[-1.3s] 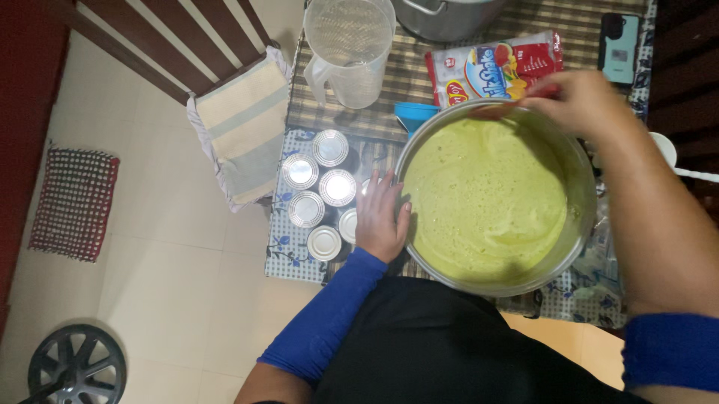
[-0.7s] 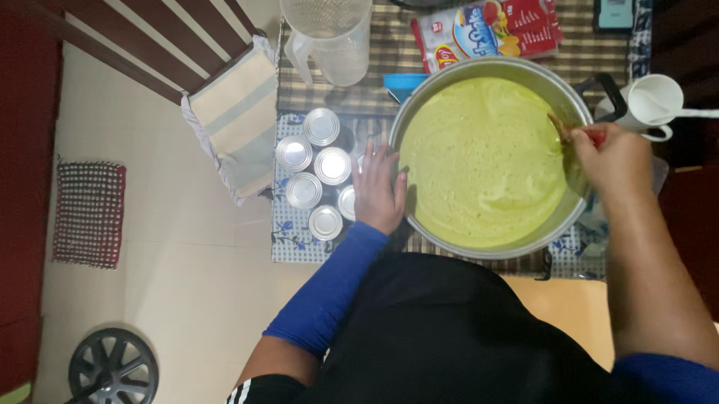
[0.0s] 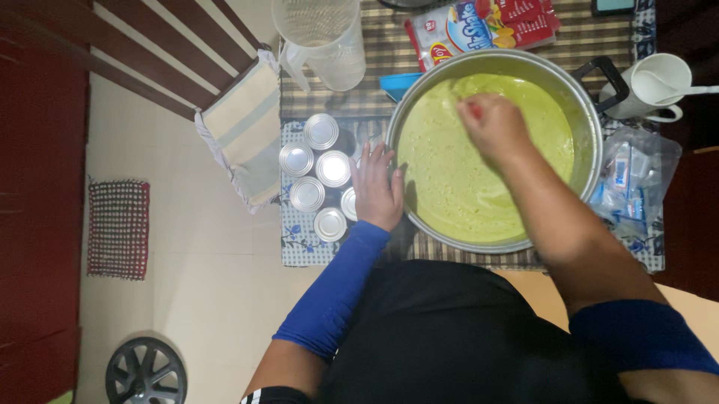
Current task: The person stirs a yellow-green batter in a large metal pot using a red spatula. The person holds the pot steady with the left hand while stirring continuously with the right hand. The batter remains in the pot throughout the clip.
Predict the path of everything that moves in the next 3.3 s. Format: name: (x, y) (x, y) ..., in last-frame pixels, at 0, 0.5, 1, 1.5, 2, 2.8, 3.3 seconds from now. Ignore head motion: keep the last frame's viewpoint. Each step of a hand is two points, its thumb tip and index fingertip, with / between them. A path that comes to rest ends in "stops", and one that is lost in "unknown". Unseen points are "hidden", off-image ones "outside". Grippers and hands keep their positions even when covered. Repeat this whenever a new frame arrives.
red spatula: (469, 105) (444, 189) (522, 200) (544, 125) (533, 103) (412, 174) (432, 102)
left hand: (397, 172)/(390, 152) (400, 170)/(393, 150) (402, 168)/(391, 150) (404, 169)/(393, 151) (403, 160)/(392, 142) (384, 156)/(376, 137) (386, 155)/(378, 136)
right hand: (459, 107)/(466, 107) (440, 193)/(442, 190) (525, 207)/(522, 202) (549, 125)/(550, 118) (530, 106)/(536, 110) (410, 177)/(414, 172) (427, 106)/(434, 105)

